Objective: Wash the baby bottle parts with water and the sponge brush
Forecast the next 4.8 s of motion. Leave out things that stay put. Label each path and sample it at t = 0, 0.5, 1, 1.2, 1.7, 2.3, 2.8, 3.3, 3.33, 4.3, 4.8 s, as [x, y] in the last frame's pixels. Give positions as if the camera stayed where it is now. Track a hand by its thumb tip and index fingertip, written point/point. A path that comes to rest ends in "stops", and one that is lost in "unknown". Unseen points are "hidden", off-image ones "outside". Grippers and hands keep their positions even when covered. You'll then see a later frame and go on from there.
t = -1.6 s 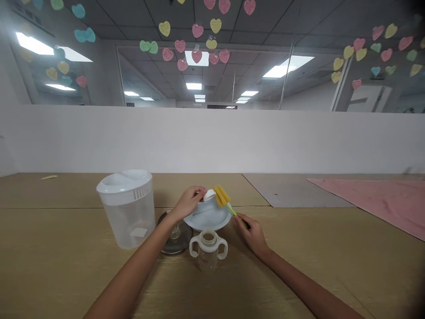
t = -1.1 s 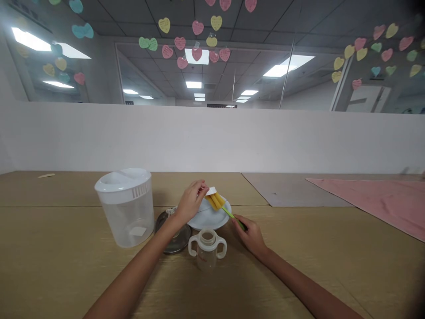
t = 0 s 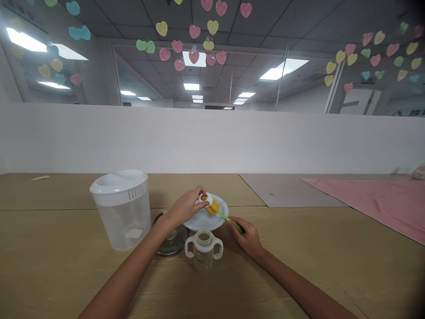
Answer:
yellow sponge brush with green handle: [222, 215] [221, 213] [221, 213] [222, 212] [222, 212] [217, 158] [223, 175] [217, 180] [216, 181] [246, 174] [247, 175]
white bottle collar ring: [205, 199] [170, 217] [170, 236] stops
clear baby bottle with white handles: [204, 251] [204, 251] [204, 251] [204, 251] [204, 253] [191, 196] [186, 185] [178, 186] [179, 186] [188, 193] [217, 208]
left hand: [208, 201]/[208, 197] [173, 218]/[173, 215] [176, 228]/[175, 226] [194, 214]/[185, 222] [206, 267]/[206, 243] [195, 201]/[189, 189] [195, 191]/[188, 176] [191, 191]/[187, 177] [190, 191]/[187, 178] [187, 191]/[194, 185] [220, 203]/[214, 183]
right hand: [231, 224]/[227, 220] [231, 223]/[228, 219] [231, 223]/[227, 219] [231, 223]/[228, 219] [232, 223]/[228, 220] [236, 168]/[233, 163] [239, 170]/[240, 171] [236, 175]/[234, 175] [236, 175]/[233, 175] [258, 168]/[254, 167] [251, 171]/[249, 173]

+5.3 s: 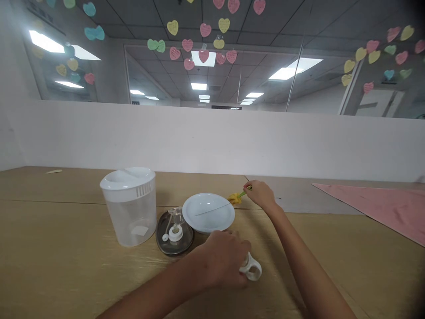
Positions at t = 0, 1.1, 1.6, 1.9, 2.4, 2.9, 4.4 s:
yellow sponge brush with green handle: [240, 195] [239, 217] [241, 225] [241, 225] hidden hidden hidden
weighted straw with round disc: [168, 226] [168, 226] [167, 229] [168, 229] [189, 195] [204, 223] [207, 227]
thin wire straw brush: [212, 209] [212, 209] [213, 209] [216, 214] [211, 208] [209, 207] [217, 220]
left hand: [249, 281]/[247, 254] [176, 218]/[174, 223] [170, 219]/[172, 221] [168, 217]/[172, 217] [188, 195]/[190, 196] [209, 223]/[212, 226] [209, 229]/[215, 226]
right hand: [247, 189]/[245, 189] [241, 222]/[247, 225] [227, 203]/[227, 203] [228, 202]/[228, 204] [217, 197]/[214, 198] [212, 200]/[209, 204] [230, 210]/[226, 219]

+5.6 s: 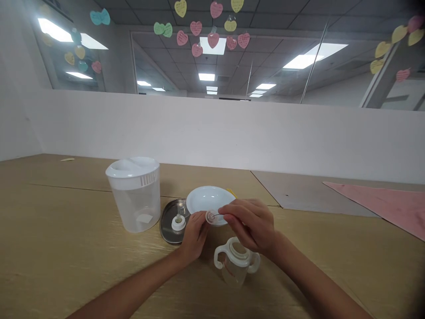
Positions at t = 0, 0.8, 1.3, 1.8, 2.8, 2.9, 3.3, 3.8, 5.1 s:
right hand: [228, 215]/[220, 218] [219, 217]/[231, 232] [216, 217]/[229, 234] [212, 220]/[220, 237] [209, 220]/[214, 234] [209, 221]/[215, 235] [210, 220]/[218, 232] [214, 221]/[211, 222] [210, 221]/[210, 226]

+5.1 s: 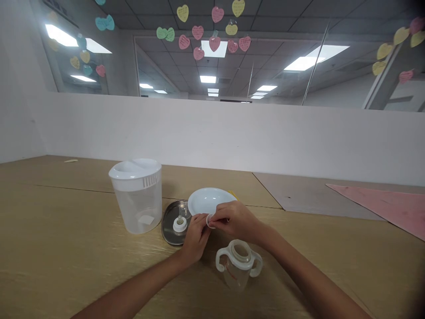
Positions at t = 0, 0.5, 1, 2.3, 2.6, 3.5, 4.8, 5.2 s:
weighted straw with round disc: [209, 221] [210, 220] [210, 221] [213, 224] [213, 225] [213, 221] [216, 216] [220, 201]
thin wire straw brush: hidden hidden hidden hidden hidden [220, 200] [211, 210] [211, 210]
left hand: [212, 222]/[218, 224] [211, 223]/[219, 223] [212, 224]/[219, 226] [213, 225]/[219, 225] [213, 225]/[220, 227] [214, 223]/[220, 224] [210, 221]/[214, 216] [216, 249]/[220, 229]
right hand: [212, 222]/[212, 228] [212, 224]/[212, 232] [214, 226]/[214, 235] [222, 236]/[216, 244] [225, 243]/[219, 250] [240, 193]/[243, 186] [225, 217]/[227, 225] [222, 192]/[218, 194]

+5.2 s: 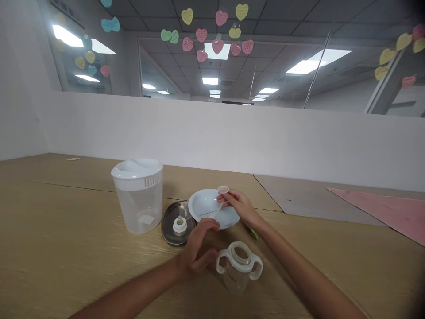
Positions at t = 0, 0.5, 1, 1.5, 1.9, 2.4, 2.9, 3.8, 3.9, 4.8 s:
white bottle collar ring: [180, 225] [180, 225] [180, 225] [180, 225] [180, 225] hidden hidden [209, 210] [216, 214] [219, 200]
clear baby bottle with white handles: [239, 267] [234, 259] [226, 244] stops
weighted straw with round disc: [221, 203] [243, 209] [236, 207] [228, 214] [224, 232] [226, 237] stops
clear silicone nipple: [180, 222] [180, 222] [180, 222] [180, 222] [180, 222] hidden hidden hidden hidden [222, 208]
left hand: [216, 251]/[221, 231] [231, 275]/[231, 229] [223, 252]/[222, 227] [224, 249]/[222, 228] [211, 230]/[207, 212] [185, 215]/[185, 199] unknown
right hand: [223, 194]/[219, 196] [241, 192]/[230, 194] [234, 195]/[224, 197] [230, 205]/[220, 205] [233, 219]/[223, 218] [232, 213]/[224, 213] [233, 212]/[224, 212] [228, 212]/[219, 200] [227, 221]/[215, 202] [228, 208]/[221, 193]

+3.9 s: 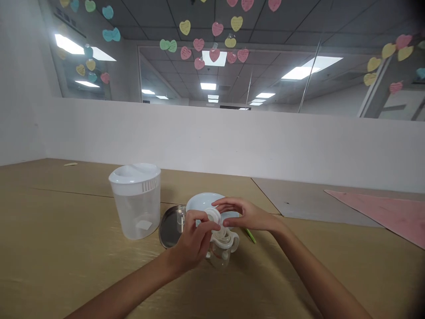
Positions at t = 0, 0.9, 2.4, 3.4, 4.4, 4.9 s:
white bottle collar ring: [212, 217] [216, 203] [216, 224] [206, 209] stops
clear silicone nipple: hidden [218, 212] [226, 219] [218, 208] [220, 205] [216, 207]
left hand: [205, 227]/[218, 228] [212, 210]/[212, 204] [228, 240]/[230, 208] [214, 215]/[213, 197] [213, 214]/[214, 196] [215, 217]/[211, 200]
right hand: [224, 224]/[212, 206] [225, 211]/[217, 196] [228, 211]/[226, 212] [210, 215]/[209, 202] [215, 209]/[212, 192] [220, 204]/[215, 208]

